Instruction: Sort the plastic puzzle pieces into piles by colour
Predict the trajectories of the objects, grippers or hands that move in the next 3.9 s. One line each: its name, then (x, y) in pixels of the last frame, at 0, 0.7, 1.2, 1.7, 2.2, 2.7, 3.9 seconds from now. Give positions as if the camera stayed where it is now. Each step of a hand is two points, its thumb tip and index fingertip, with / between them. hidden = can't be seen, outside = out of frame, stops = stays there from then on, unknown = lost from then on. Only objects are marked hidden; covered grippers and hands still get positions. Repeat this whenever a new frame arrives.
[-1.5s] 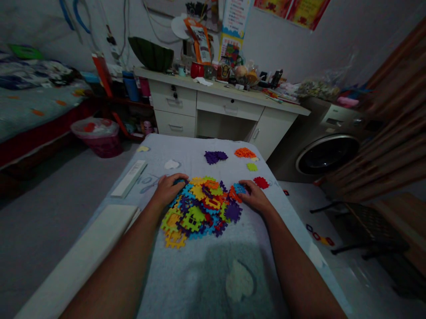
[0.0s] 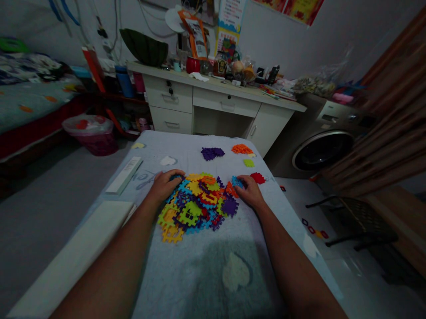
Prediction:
light blue square puzzle piece: (237, 183) (242, 180) (240, 183) (241, 182) (240, 183) (242, 182) (243, 189)
right hand: (236, 187)/(235, 180) (241, 185)/(241, 174) (240, 188)/(239, 175) (241, 188)/(240, 173) (241, 189)/(240, 174) (242, 189)/(242, 172) (245, 183)/(242, 178)

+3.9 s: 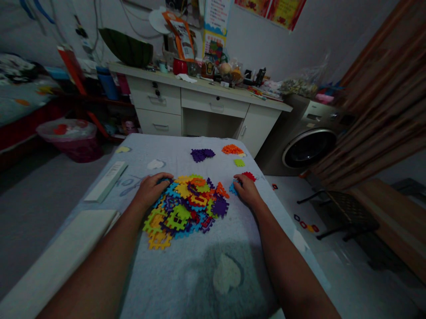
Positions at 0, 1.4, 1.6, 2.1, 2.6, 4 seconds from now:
light blue square puzzle piece: (234, 189) (256, 192) stops
right hand: (235, 182)/(233, 178) (254, 195)/(256, 190) (252, 196)/(255, 187) (253, 196)/(254, 187) (253, 195)/(255, 185) (218, 224)/(218, 199)

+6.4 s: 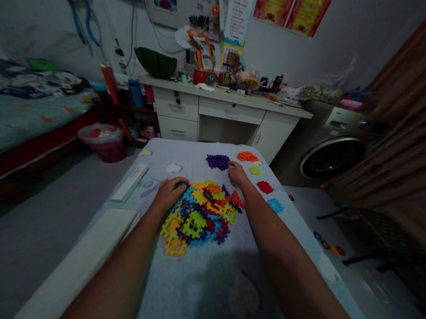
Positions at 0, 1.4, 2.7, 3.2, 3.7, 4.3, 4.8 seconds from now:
small purple puzzle piece: (225, 191) (229, 187) (224, 166) (219, 169) (219, 169) hidden hidden
orange square puzzle piece: (214, 189) (214, 189) (214, 189) (214, 189) (214, 186) (238, 161) (249, 157)
right hand: (228, 169)/(225, 163) (232, 184)/(230, 181) (224, 167)/(228, 164) (224, 171)/(225, 168) (217, 190)/(216, 181) (238, 167)/(241, 165) (251, 162)/(254, 162)

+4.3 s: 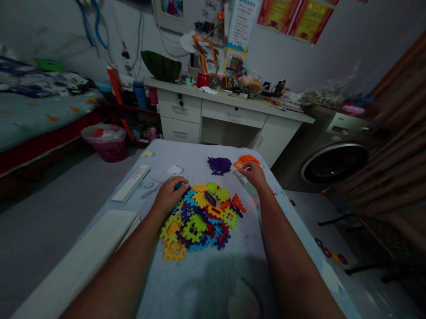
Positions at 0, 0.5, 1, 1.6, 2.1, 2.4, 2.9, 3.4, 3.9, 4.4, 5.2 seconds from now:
orange square puzzle piece: (240, 165) (251, 161) (249, 161) (249, 161) hidden hidden hidden hidden hidden hidden hidden
lime green puzzle piece: (222, 194) (222, 194) (222, 194) (222, 194) (221, 193) (230, 183) (260, 172) (258, 174) stops
right hand: (240, 170)/(243, 169) (253, 166)/(255, 166) unknown

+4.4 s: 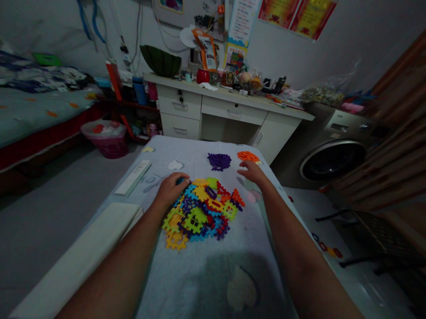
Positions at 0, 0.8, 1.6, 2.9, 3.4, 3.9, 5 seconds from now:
red puzzle piece: hidden (232, 177) (269, 181) hidden (269, 182) stops
orange triangle puzzle piece: (236, 196) (236, 196) (236, 196) (236, 196) (239, 185) (240, 181) (240, 168)
right hand: (239, 173)/(240, 167) (237, 182)/(234, 180) (272, 180)/(268, 180) (251, 184)/(248, 181) (237, 196)/(235, 190) (241, 182)/(240, 180) (244, 170)/(242, 171)

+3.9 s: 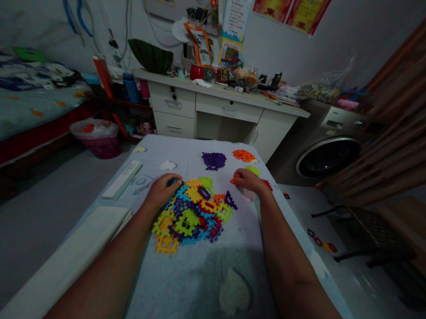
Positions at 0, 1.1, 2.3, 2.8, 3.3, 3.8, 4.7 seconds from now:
orange triangle puzzle piece: (234, 181) (234, 168) (237, 157) (238, 155) (238, 155) hidden hidden
lime green puzzle piece: (206, 183) (206, 183) (206, 183) (206, 183) (207, 181) (226, 171) (250, 171)
right hand: (236, 182)/(234, 180) (239, 169)/(237, 170) (239, 163)/(235, 160) (227, 165)/(224, 163) (210, 189)/(205, 179) (233, 168)/(230, 171) (253, 167)/(253, 167)

